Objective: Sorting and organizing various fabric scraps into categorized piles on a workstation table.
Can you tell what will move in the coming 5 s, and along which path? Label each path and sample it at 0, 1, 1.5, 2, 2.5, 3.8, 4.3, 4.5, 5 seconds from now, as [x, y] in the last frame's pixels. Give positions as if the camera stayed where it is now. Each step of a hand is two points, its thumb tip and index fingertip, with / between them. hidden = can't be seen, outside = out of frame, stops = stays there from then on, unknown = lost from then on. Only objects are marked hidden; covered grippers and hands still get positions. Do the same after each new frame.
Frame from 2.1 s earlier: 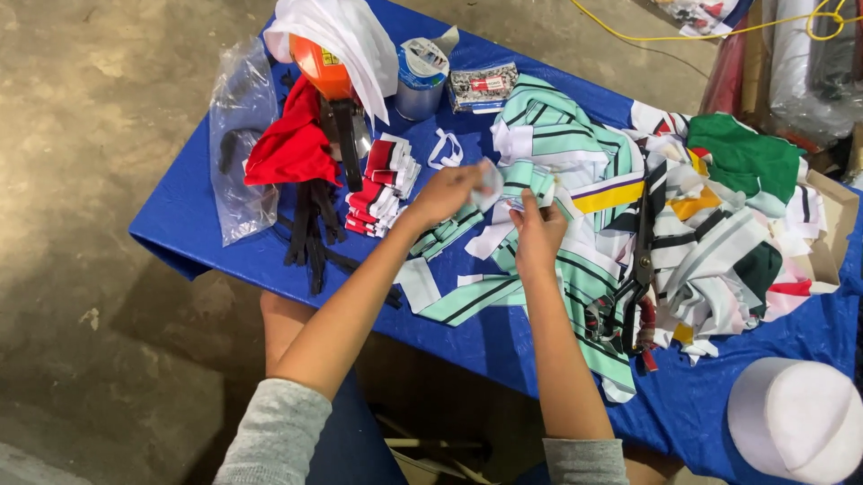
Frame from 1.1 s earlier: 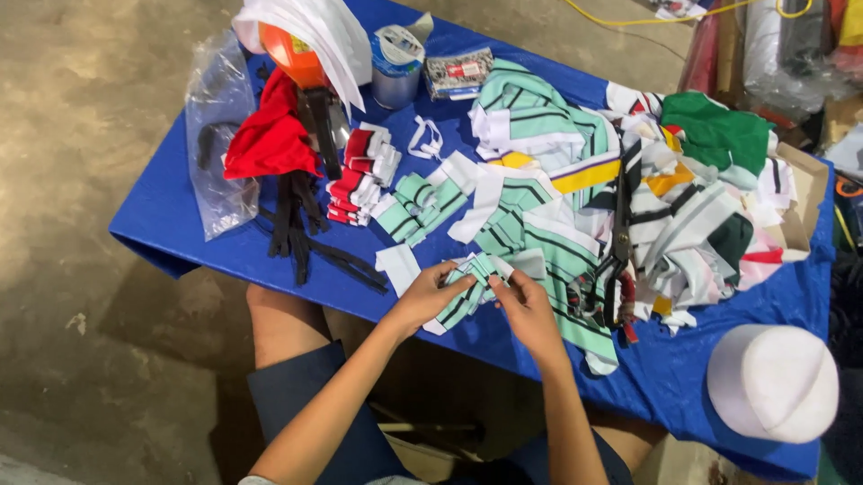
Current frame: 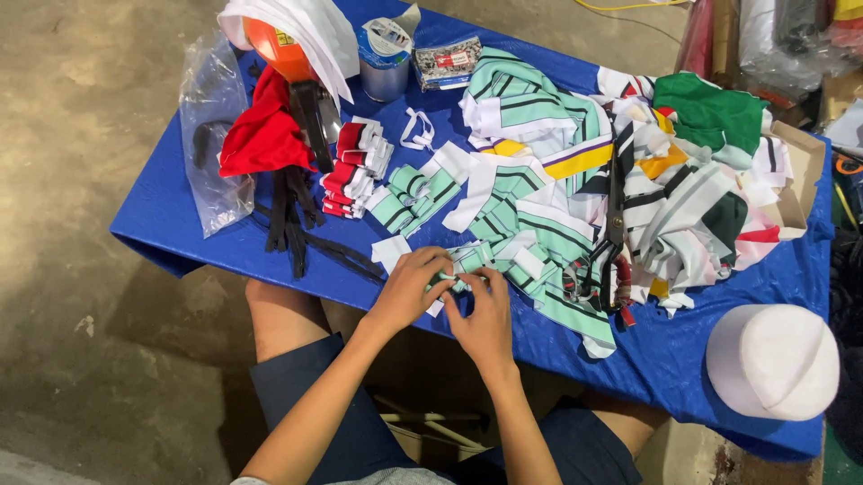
stack of mint striped fabric pieces: [414, 194] [413, 201] [413, 199] [410, 187] [408, 168] [418, 170] [420, 169] [418, 171] [404, 195]
thin white fabric strip: [418, 129] [418, 129] [418, 129] [409, 128] [461, 125] hidden hidden hidden hidden
left hand: [451, 284]/[451, 277] [433, 177]/[424, 178] [407, 213]/[414, 183] [410, 203]/[412, 168] [423, 182]/[424, 152] [427, 190]/[422, 163] [426, 189]/[427, 156] [430, 196]/[428, 157] [469, 271]/[469, 250]
right hand: [446, 294]/[460, 281] [438, 164]/[445, 160] [424, 158]/[424, 152] [427, 135]/[402, 103] [491, 119]/[515, 91] [420, 136]/[425, 118] [419, 103]/[419, 94] [439, 110]/[446, 105] [474, 275]/[492, 262]

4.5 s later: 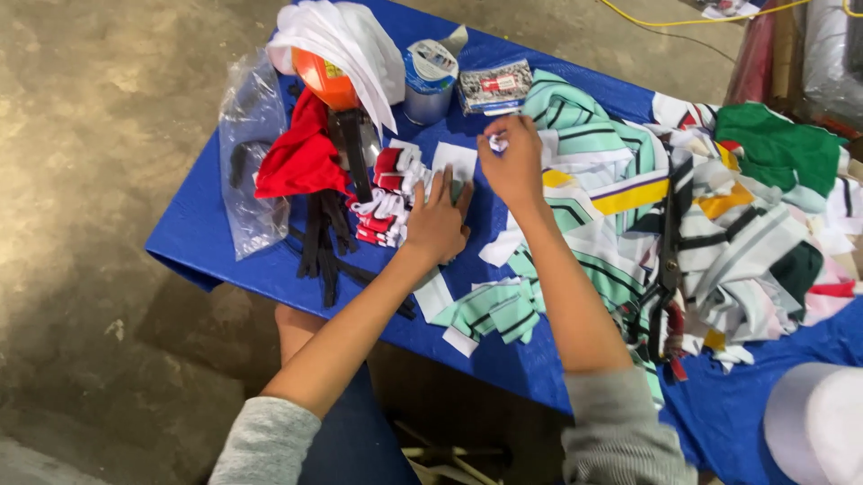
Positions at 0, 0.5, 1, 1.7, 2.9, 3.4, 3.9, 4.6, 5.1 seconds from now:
folded mint striped fabric bundle: [516, 315] [514, 303] [531, 345] [519, 383] [501, 378] [508, 392] [497, 359] [502, 351] [508, 373]
stack of mint striped fabric pieces: [457, 202] [439, 224] stops
left hand: [467, 227]/[467, 184] [505, 312]/[507, 289] [535, 351]/[536, 338] [496, 359]/[533, 353] [500, 382]/[506, 371] [509, 386]/[511, 388] [509, 363]/[508, 345] [493, 366]/[498, 326] [510, 375]/[510, 340]
right hand: [483, 138]/[491, 133] [512, 320]/[532, 305] [544, 349]/[557, 343] [512, 409]/[507, 389] [528, 376]/[531, 397] [517, 380]/[520, 373] [529, 397]/[536, 353] [524, 399]/[526, 367] [526, 369]/[522, 356]

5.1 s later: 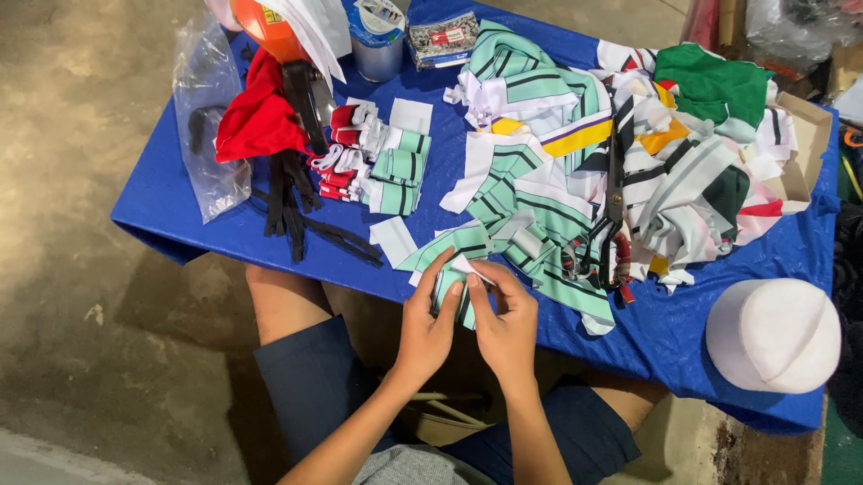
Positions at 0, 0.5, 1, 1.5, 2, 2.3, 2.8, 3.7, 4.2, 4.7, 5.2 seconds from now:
folded mint striped fabric bundle: [457, 286] [458, 292] [454, 274] [444, 213] [449, 183] [458, 180] stops
left hand: [459, 287]/[459, 258] [452, 272]/[465, 281] [438, 253]/[457, 261] [433, 208]/[440, 203] [402, 169]/[398, 150] [379, 162]/[390, 150] [383, 156]/[387, 145] [391, 169]/[387, 150] [382, 191]/[394, 171] [364, 191]/[373, 183] [375, 202]/[375, 188]
right hand: [471, 278]/[467, 267] [470, 266]/[459, 258] [448, 283]/[446, 277] [448, 222]/[445, 225] [457, 183]/[466, 174] [412, 160]/[422, 157] [407, 161]/[419, 162] [409, 167]/[421, 167] [399, 206]/[413, 180] [392, 200]/[405, 194] [407, 203]/[407, 184]

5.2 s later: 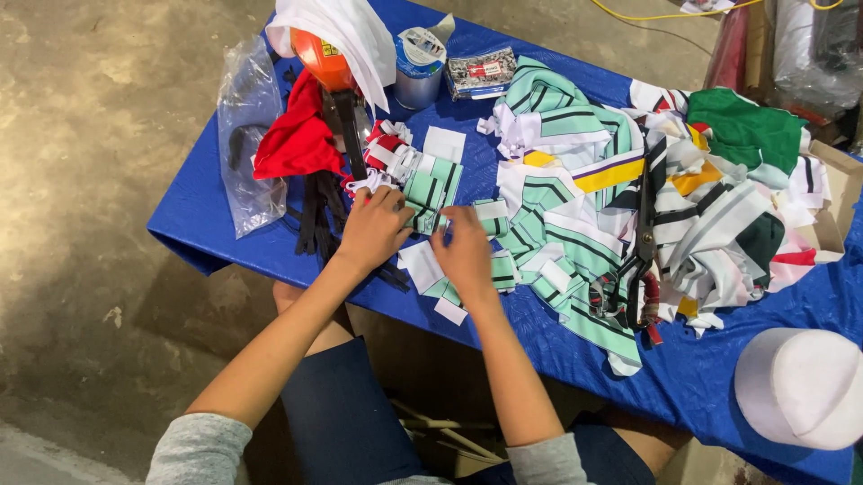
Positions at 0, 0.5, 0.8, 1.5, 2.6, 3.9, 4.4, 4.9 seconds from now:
folded mint striped fabric bundle: [492, 218] [489, 216] [501, 227] [498, 312] [495, 303] [438, 165] stops
left hand: [407, 228]/[408, 215] [476, 239]/[479, 234] [497, 238]/[479, 211] [491, 311]/[477, 329] [488, 310]/[493, 283] [476, 277]/[476, 269] [483, 286]/[474, 274] [489, 289]/[486, 278]
right hand: [440, 231]/[441, 213] [497, 214]/[493, 205] [508, 228]/[510, 226] [500, 309]/[501, 309] [498, 310]/[501, 302] [443, 158]/[450, 155] [459, 163]/[469, 159] [504, 278]/[521, 274]

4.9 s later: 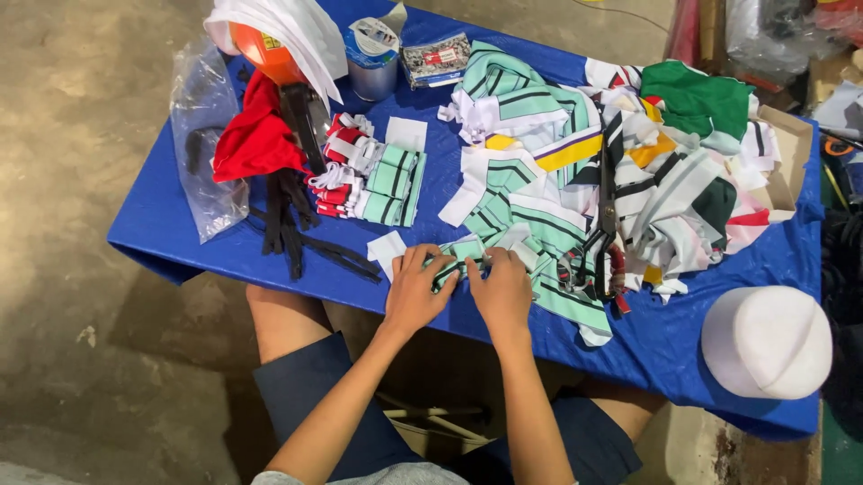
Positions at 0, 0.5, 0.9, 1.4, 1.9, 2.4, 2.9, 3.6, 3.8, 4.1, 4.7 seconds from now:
folded mint striped fabric bundle: [461, 257] [458, 257] [457, 254] [468, 260] [459, 267] [463, 281] [466, 273] [462, 271] [462, 270] [449, 262] [423, 163]
left hand: [455, 273]/[452, 262] [455, 272]/[457, 248] [451, 265]/[445, 264] [471, 267]/[469, 263] [453, 261]/[456, 263] [460, 290]/[478, 285] [447, 273]/[460, 267] [451, 273]/[460, 260] [452, 273]/[462, 261] [433, 260]/[445, 252] [434, 244]/[430, 233]
right hand: [471, 261]/[487, 256] [470, 262]/[477, 257] [470, 261]/[467, 247] [477, 265]/[483, 253] [473, 271]/[469, 283] [476, 274]/[471, 262] [474, 273]/[468, 257] [477, 273]/[468, 259] [478, 275]/[469, 260] [464, 260]/[451, 250] [417, 149]/[423, 153]

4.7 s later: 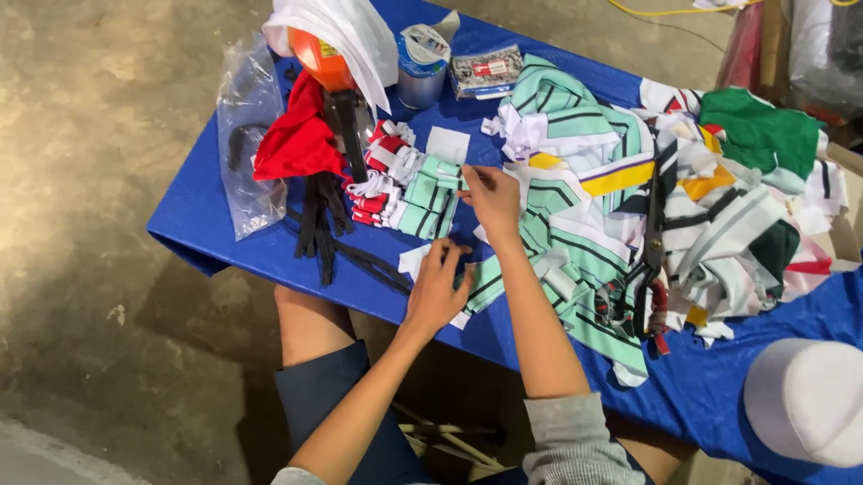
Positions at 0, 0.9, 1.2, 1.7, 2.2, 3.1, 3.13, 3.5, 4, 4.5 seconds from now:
folded mint striped fabric bundle: [467, 179] [460, 142] [438, 156] [443, 165] [449, 167] [476, 193] [478, 193] [477, 197] [465, 200] [461, 197]
left hand: [470, 265]/[468, 253] [467, 263]/[467, 257] [466, 263]/[466, 259] [468, 268]/[470, 263] [427, 170]/[436, 150] [473, 184]/[477, 177] [473, 188]/[477, 176] [470, 201]/[474, 180] [467, 198]/[464, 182] [445, 196]/[460, 179]
right hand: [463, 166]/[467, 169] [466, 148]/[470, 138] [451, 168]/[447, 163] [460, 178]/[452, 172] [454, 165]/[451, 156] [485, 189]/[478, 199] [487, 192]/[478, 199] [489, 196]/[481, 183] [477, 201]/[478, 183] [470, 196]/[467, 183]

